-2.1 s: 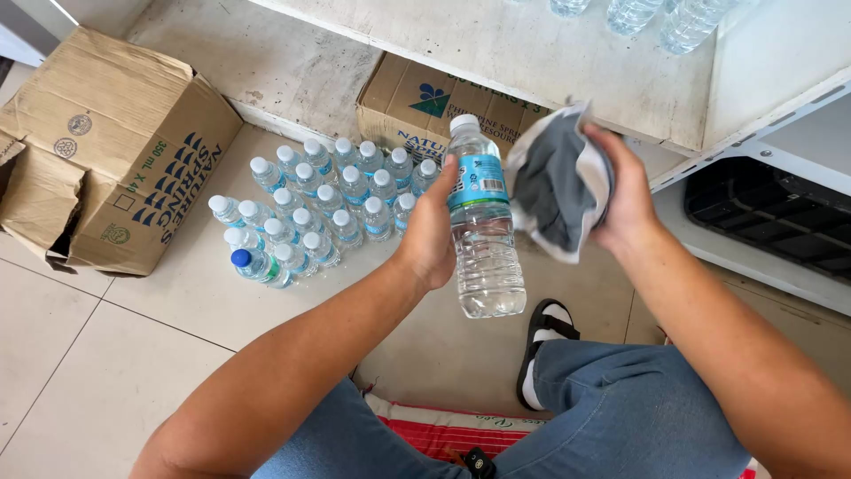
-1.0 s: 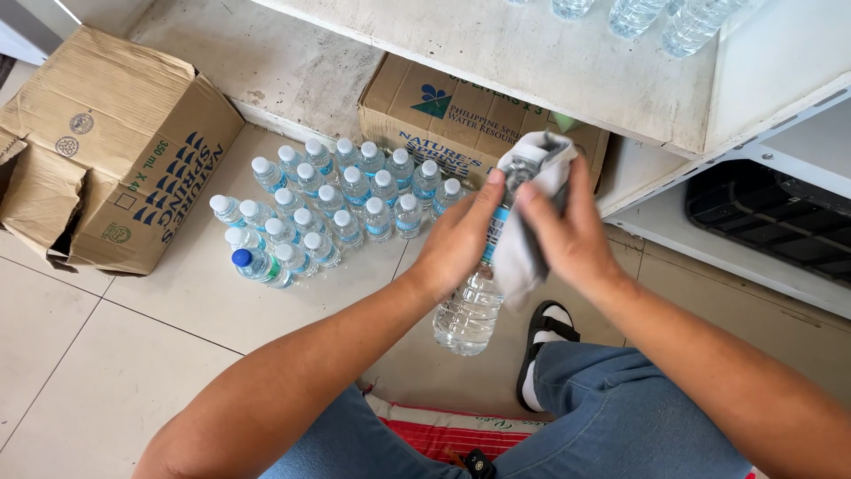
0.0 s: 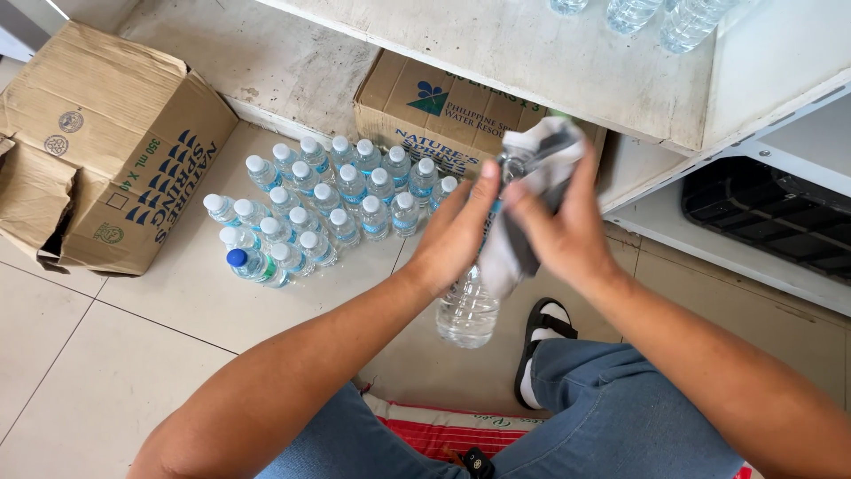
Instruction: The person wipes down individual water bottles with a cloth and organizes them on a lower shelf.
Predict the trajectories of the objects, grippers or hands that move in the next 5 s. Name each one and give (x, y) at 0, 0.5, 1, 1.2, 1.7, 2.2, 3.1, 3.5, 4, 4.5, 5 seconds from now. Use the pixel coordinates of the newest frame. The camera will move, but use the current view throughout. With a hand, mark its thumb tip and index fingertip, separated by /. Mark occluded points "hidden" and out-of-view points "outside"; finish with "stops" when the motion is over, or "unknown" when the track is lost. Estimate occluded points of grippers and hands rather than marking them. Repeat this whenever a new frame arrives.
clear water bottle with blue label: (487, 250) (479, 214) (512, 253) (503, 244) (486, 231) (505, 247) (515, 247) (501, 225) (499, 220) (513, 210) (499, 205)
gray and white cloth: (532, 200) (500, 243) (596, 168) (611, 161) (542, 157) (567, 169) (616, 146) (588, 151) (587, 152) (630, 124) (602, 140)
left hand: (482, 168)/(488, 185) (426, 147)/(489, 156) (557, 301)/(507, 206) (552, 272)/(497, 191) (521, 254)/(493, 179) (531, 284)/(494, 191) (506, 301)/(518, 276) (507, 276)/(465, 219) (492, 271)/(453, 207) (494, 269)/(472, 186) (463, 245)/(470, 165)
right hand: (512, 190)/(555, 127) (462, 246)/(503, 146) (645, 89)/(618, 107) (698, 91)/(633, 94) (552, 203)/(540, 150) (529, 182)/(546, 158) (577, 155)/(596, 131) (575, 152)/(579, 125) (551, 167)/(561, 138) (599, 125)/(608, 108) (585, 137)/(591, 128)

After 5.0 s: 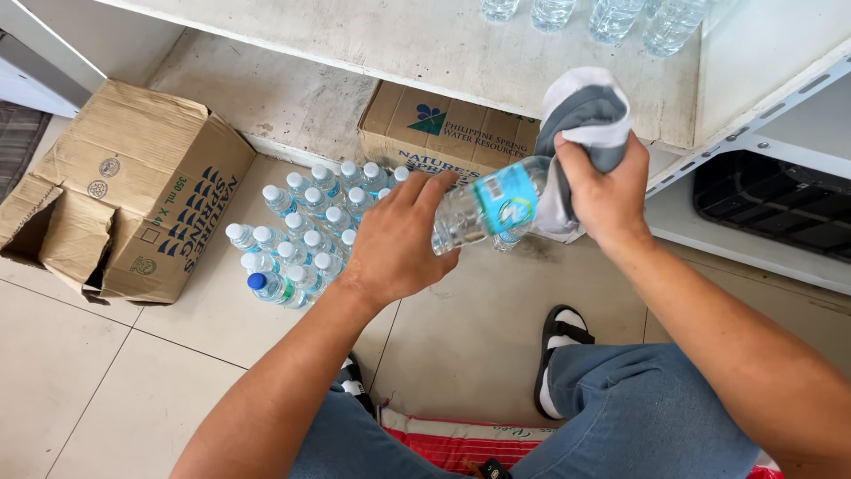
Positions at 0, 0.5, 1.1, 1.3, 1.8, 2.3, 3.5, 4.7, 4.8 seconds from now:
clear water bottle with blue label: (485, 210) (453, 211) (453, 211) (461, 193) (448, 163) (441, 188) (473, 230) (477, 263) (479, 265)
gray and white cloth: (580, 140) (540, 163) (529, 181) (550, 164) (550, 170) (515, 179) (499, 216) (523, 247) (524, 248)
left hand: (454, 250)/(452, 175) (451, 251)/(443, 185) (426, 243)/(438, 180) (431, 230)/(417, 145) (429, 172)/(414, 144) (457, 218)/(431, 159) (477, 261)/(467, 201) (470, 292)/(478, 234) (473, 294)/(483, 241)
right hand: (562, 139)/(568, 130) (555, 159)/(526, 141) (511, 181)/(513, 163) (540, 157)/(538, 145) (553, 153)/(537, 145) (548, 166)/(508, 139) (481, 210)/(481, 175) (504, 244)/(485, 201) (504, 244)/(486, 203)

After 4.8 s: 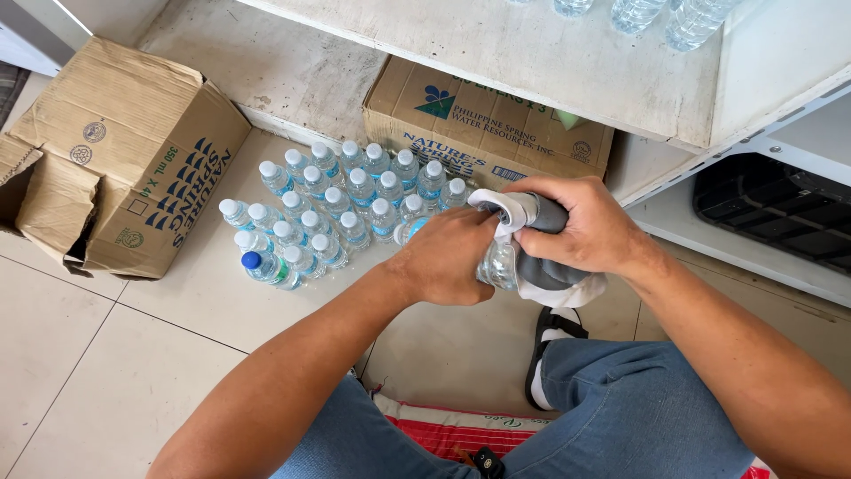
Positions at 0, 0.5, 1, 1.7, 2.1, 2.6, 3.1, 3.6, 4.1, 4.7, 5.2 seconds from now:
clear water bottle with blue label: (493, 258) (490, 245) (492, 243) (485, 206) (480, 197) (478, 192) (485, 205) (476, 195) (425, 168) (488, 191) (487, 186)
gray and white cloth: (543, 243) (531, 237) (540, 239) (514, 222) (527, 216) (524, 231) (525, 230) (547, 206) (532, 234) (578, 204) (570, 195)
left hand: (485, 287)/(499, 233) (488, 280)/(499, 212) (493, 281)/(511, 210) (493, 237)/(480, 169) (501, 228)/(477, 162) (486, 233)/(474, 159) (507, 231)/(487, 164) (511, 222)/(479, 158) (395, 120)/(392, 117) (468, 234)/(446, 163) (485, 255)/(472, 214)
right hand: (522, 237)/(506, 194) (507, 242)/(492, 185) (518, 240)/(497, 184) (504, 221)/(497, 167) (516, 204)/(504, 156) (512, 219)/(505, 155) (505, 207)/(506, 163) (534, 182)/(536, 150) (501, 225)/(495, 182) (557, 171)/(556, 159) (570, 154)/(568, 141)

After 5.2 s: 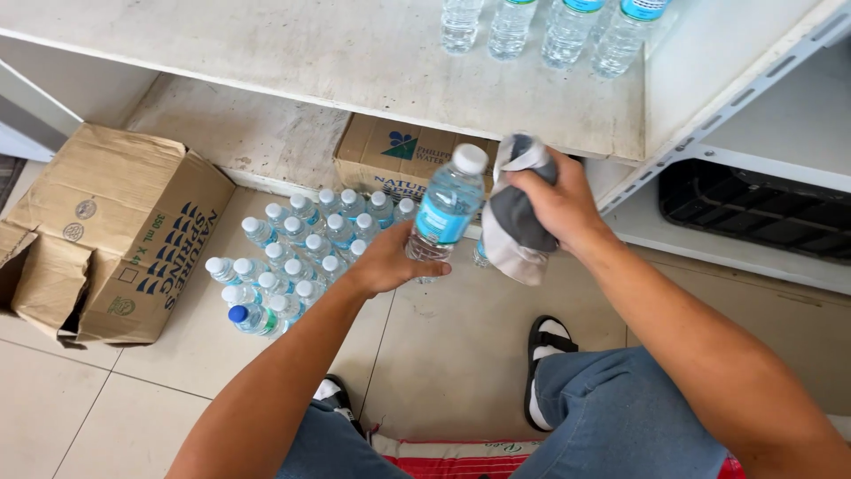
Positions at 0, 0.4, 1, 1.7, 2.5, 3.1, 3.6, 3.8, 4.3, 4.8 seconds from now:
clear water bottle with blue label: (445, 210) (470, 126) (616, 56) (625, 48) (633, 46) (634, 42) (630, 39) (630, 40) (614, 69) (614, 69)
gray and white cloth: (519, 210) (504, 306) (467, 351) (480, 334) (480, 350) (483, 356) (484, 355) (489, 349) (492, 349) (509, 325)
left hand: (449, 273)/(436, 237) (479, 195)/(460, 153) (590, 123)/(577, 62) (601, 129)/(580, 73) (598, 122)/(585, 70) (604, 127)/(579, 80) (601, 125)/(576, 78) (602, 125)/(576, 79) (595, 131)/(561, 78) (367, 192)/(364, 191)
right hand: (511, 174)/(510, 162) (472, 304)/(470, 277) (435, 305)/(429, 290) (437, 315)/(423, 303) (524, 331)/(507, 317) (525, 337)/(508, 320) (534, 332)/(517, 313) (478, 335)/(461, 312) (460, 329)/(444, 303) (495, 318)/(494, 310)

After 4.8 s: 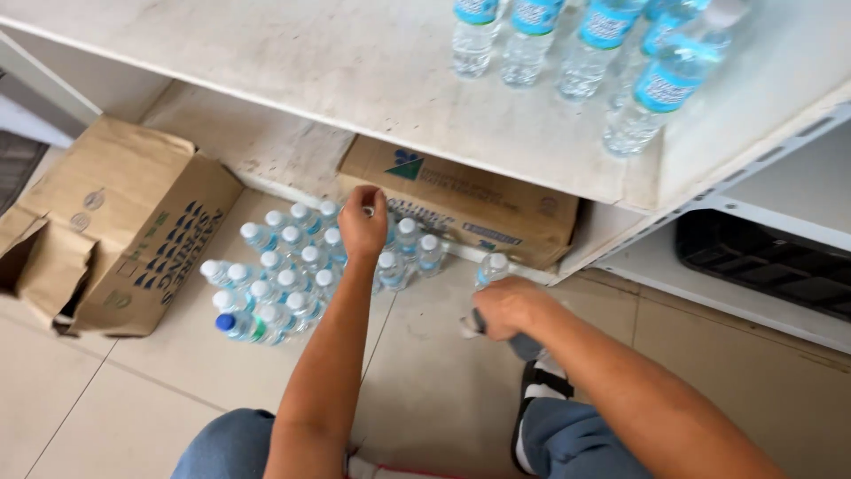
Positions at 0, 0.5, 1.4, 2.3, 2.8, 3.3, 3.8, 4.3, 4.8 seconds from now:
gray and white cloth: (512, 338) (612, 318) (625, 303) (599, 293) (576, 288) (491, 218) (411, 230) (389, 273) (403, 249)
clear water bottle with blue label: (491, 271) (491, 271) (490, 259) (401, 223) (420, 193) (362, 222) (406, 249) (386, 234) (399, 268)
left hand: (380, 193)/(377, 192) (403, 268)/(381, 239) (502, 279)/(475, 243) (359, 197)/(409, 200) (377, 149)/(443, 165) (320, 185)/(384, 201) (387, 208)/(419, 199) (350, 199)/(412, 205) (368, 206)/(423, 210)
right hand: (497, 330)/(498, 322) (572, 303)/(569, 276) (592, 282)/(596, 259) (566, 275)/(568, 255) (549, 266)/(570, 228) (502, 191)/(492, 171) (419, 238)/(428, 176) (381, 326)/(379, 240) (384, 295)/(400, 208)

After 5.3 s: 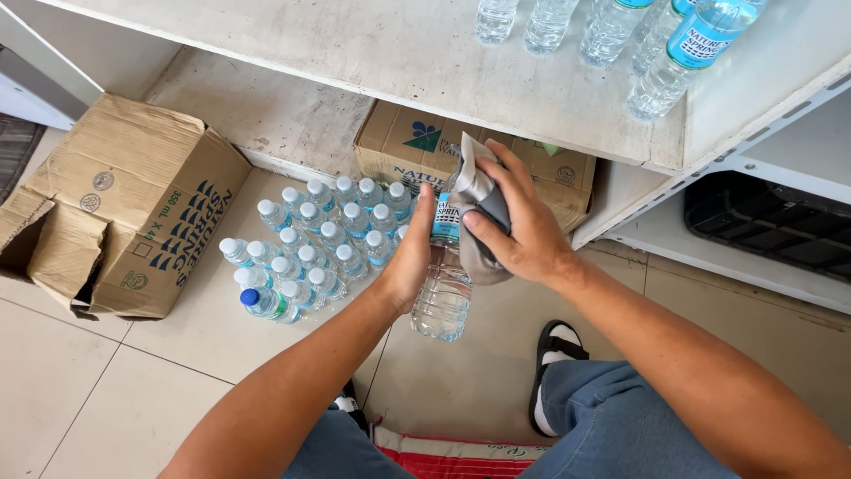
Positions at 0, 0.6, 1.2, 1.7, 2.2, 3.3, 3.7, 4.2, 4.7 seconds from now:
gray and white cloth: (483, 213) (480, 206) (486, 202) (436, 286) (508, 196) (534, 205) (549, 193) (447, 276) (557, 182)
clear water bottle with blue label: (448, 255) (449, 248) (457, 257) (436, 224) (473, 259) (479, 266) (493, 252) (450, 204) (501, 248)
left hand: (422, 189)/(474, 208) (426, 185)/(467, 197) (434, 194)/(477, 213) (389, 177)/(442, 190) (454, 201)/(470, 196) (463, 207)/(496, 220) (473, 213)/(513, 260) (416, 190)/(473, 201) (498, 224)/(503, 243)
right hand: (466, 220)/(479, 158) (461, 221)/(468, 157) (475, 214)/(485, 157) (425, 328)/(423, 258) (499, 198)/(517, 147) (527, 163)/(531, 156) (562, 151)/(565, 145) (432, 304)/(435, 227) (554, 150)/(557, 139)

